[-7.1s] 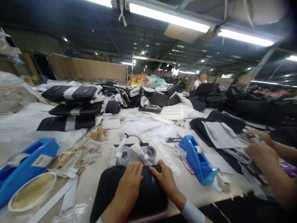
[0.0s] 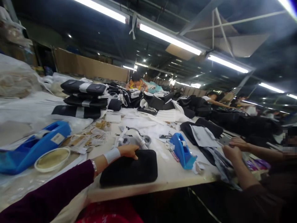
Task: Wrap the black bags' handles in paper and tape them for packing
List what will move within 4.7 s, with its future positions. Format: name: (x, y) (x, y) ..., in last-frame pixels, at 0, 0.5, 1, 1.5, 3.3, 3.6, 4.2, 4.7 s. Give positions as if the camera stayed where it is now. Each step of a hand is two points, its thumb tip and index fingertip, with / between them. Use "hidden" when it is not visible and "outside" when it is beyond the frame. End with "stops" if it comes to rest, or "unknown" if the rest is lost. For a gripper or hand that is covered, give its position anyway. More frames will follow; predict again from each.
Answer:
black bag with paper-wrapped handles: (130, 162) (130, 162) (134, 156) (133, 159) (131, 153) (131, 158) stops
narrow rolled white paper: hidden (177, 155) (158, 151) (146, 148) hidden hidden hidden hidden

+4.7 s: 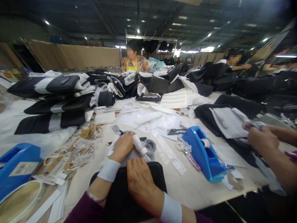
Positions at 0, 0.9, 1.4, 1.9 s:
black bag with paper-wrapped handles: (130, 183) (132, 177) (133, 175) (133, 169)
right hand: (134, 173)/(129, 165) (132, 168)/(127, 165) (127, 175)/(115, 175) (164, 120)/(164, 126)

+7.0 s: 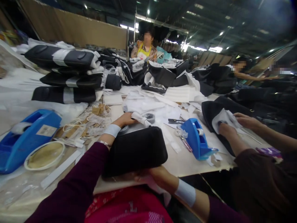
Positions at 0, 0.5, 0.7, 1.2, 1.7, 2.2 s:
black bag with paper-wrapped handles: (135, 147) (135, 150) (137, 145) (136, 140) (133, 150) (133, 153)
left hand: (138, 122)/(137, 119) (141, 124)/(139, 122) (140, 122)/(139, 121) (132, 117)/(133, 120) (125, 106)/(129, 108) (127, 115)/(130, 118)

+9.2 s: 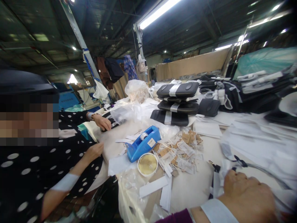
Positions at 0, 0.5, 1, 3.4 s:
black bag with paper-wrapped handles: (248, 208) (249, 208) outside outside
left hand: (271, 214)/(264, 200) (274, 214)/(263, 202) (264, 197)/(265, 194) (262, 198)/(264, 193)

